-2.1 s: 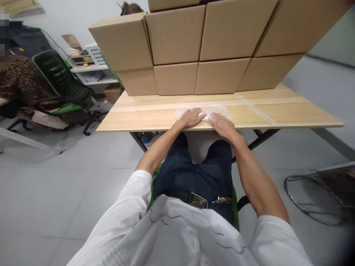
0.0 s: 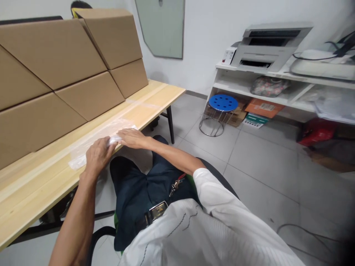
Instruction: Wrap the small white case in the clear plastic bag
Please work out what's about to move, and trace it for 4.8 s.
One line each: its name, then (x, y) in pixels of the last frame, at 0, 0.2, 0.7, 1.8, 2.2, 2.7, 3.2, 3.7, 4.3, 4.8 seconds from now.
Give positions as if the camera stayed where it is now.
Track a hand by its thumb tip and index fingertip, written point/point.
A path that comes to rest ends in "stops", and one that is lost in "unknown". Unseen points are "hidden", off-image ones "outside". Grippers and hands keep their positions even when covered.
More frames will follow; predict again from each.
left hand: (114, 144)/(112, 138) (115, 145)/(111, 140) (113, 148)/(113, 142) (95, 151)/(100, 154) (88, 157)/(93, 151) (86, 161)/(92, 155) (82, 163)/(86, 158) (100, 152)/(100, 144) (112, 148)/(115, 143) (112, 147)/(112, 145)

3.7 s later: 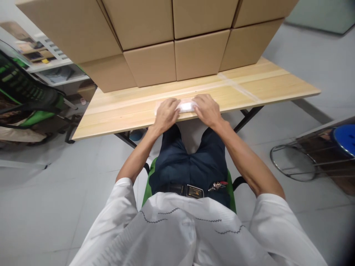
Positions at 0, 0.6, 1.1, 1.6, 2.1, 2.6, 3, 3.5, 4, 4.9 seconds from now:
clear plastic bag with small white case: (186, 106) (188, 107) (188, 107) (185, 104) (186, 103) (189, 105) (188, 105) (182, 108) (183, 113) (185, 114)
left hand: (177, 109)/(180, 102) (185, 111)/(188, 108) (186, 110)/(185, 108) (182, 101)/(181, 103) (180, 99)/(178, 104) (182, 105)/(179, 105) (184, 109)/(179, 103) (183, 111)/(178, 107) (186, 120)/(179, 114) (186, 119)/(182, 113)
right hand: (196, 106)/(191, 102) (190, 111)/(186, 107) (189, 109)/(187, 107) (188, 100)/(188, 105) (193, 100)/(194, 101) (201, 97)/(201, 100) (196, 98)/(197, 93) (184, 111)/(181, 102) (184, 121)/(181, 108) (185, 120)/(182, 109)

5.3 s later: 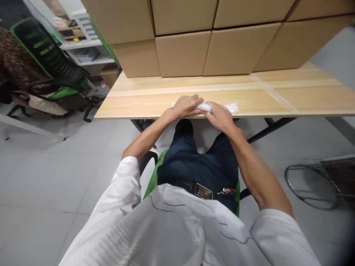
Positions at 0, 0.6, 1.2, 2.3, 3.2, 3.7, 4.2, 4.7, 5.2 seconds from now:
clear plastic bag with small white case: (205, 107) (201, 103) (201, 104) (203, 103) (203, 102) (200, 100) (200, 101) (200, 104) (199, 104)
left hand: (202, 111)/(200, 106) (192, 107)/(194, 102) (184, 106)/(189, 103) (180, 101)/(184, 99) (178, 100)/(183, 97) (177, 91)/(176, 77) (181, 93)/(185, 92) (191, 101)/(191, 104) (194, 100)/(192, 105)
right hand: (205, 112)/(203, 105) (211, 107)/(206, 105) (216, 108)/(211, 105) (222, 108)/(220, 106) (223, 107)/(220, 105) (223, 107)/(223, 106) (210, 116)/(209, 110) (210, 108)/(206, 107) (206, 104)/(202, 105)

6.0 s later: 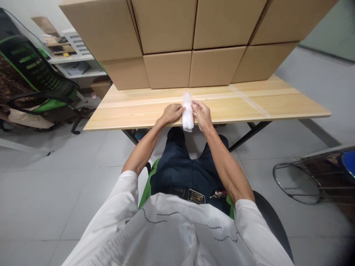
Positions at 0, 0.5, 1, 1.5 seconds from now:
left hand: (184, 108)/(179, 115) (185, 103)/(179, 113) (183, 113)/(184, 111) (176, 110)/(180, 104)
right hand: (191, 102)/(189, 101) (191, 99)/(185, 100) (186, 98)/(178, 102) (189, 114)/(185, 115)

